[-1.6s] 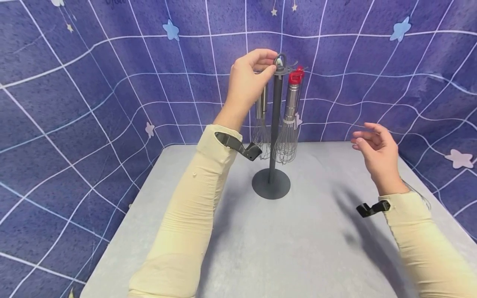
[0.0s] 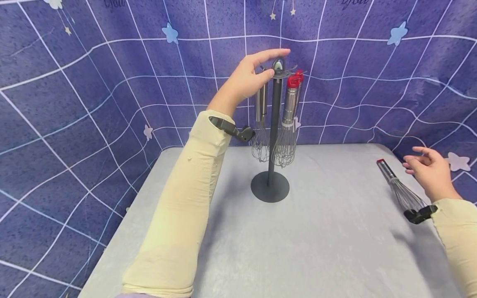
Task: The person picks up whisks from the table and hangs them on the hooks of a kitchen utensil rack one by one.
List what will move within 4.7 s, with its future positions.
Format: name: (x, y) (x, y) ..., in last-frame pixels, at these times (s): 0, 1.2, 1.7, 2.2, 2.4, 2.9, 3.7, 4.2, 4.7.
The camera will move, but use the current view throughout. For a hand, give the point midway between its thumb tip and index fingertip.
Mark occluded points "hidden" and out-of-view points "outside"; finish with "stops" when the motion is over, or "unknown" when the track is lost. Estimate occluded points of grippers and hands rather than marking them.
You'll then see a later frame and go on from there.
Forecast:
right hand: (406, 154) (410, 167) (411, 170) (402, 172) (399, 173) (396, 177) (392, 182) stops

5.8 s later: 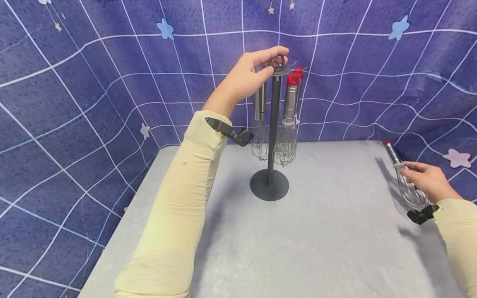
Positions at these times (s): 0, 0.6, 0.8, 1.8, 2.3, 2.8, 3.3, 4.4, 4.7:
steel whisk with red cap: (401, 172) (402, 168) (403, 167) (403, 166) (403, 165) (401, 162) (399, 159) (390, 155) (388, 154)
right hand: (392, 168) (392, 163) (392, 163) (393, 162) (394, 161) (393, 158) (392, 153) (383, 151) (382, 150)

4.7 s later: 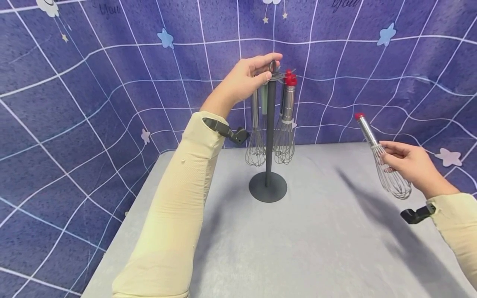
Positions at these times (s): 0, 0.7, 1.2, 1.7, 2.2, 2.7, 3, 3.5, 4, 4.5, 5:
steel whisk with red cap: (380, 154) (375, 152) (374, 150) (368, 147) (365, 144) (362, 143) (358, 142) (352, 138) (347, 137) (343, 134) (340, 133)
right hand: (374, 150) (370, 148) (367, 146) (362, 144) (360, 142) (356, 141) (352, 140) (349, 137) (345, 136) (341, 134) (338, 132)

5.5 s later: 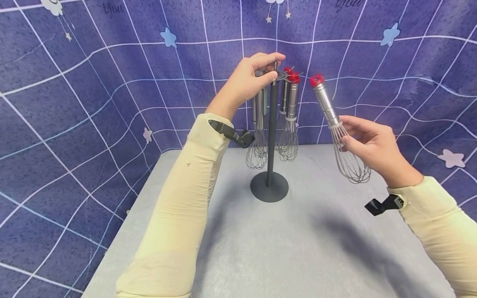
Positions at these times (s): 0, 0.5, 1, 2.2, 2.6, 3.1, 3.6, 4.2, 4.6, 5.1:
steel whisk with red cap: (338, 129) (333, 127) (329, 128) (316, 130) (310, 131) (306, 130) (300, 130) (295, 130) (290, 130) (288, 128)
right hand: (336, 130) (331, 128) (327, 129) (314, 130) (308, 131) (303, 132) (299, 133) (294, 134) (289, 134) (286, 133)

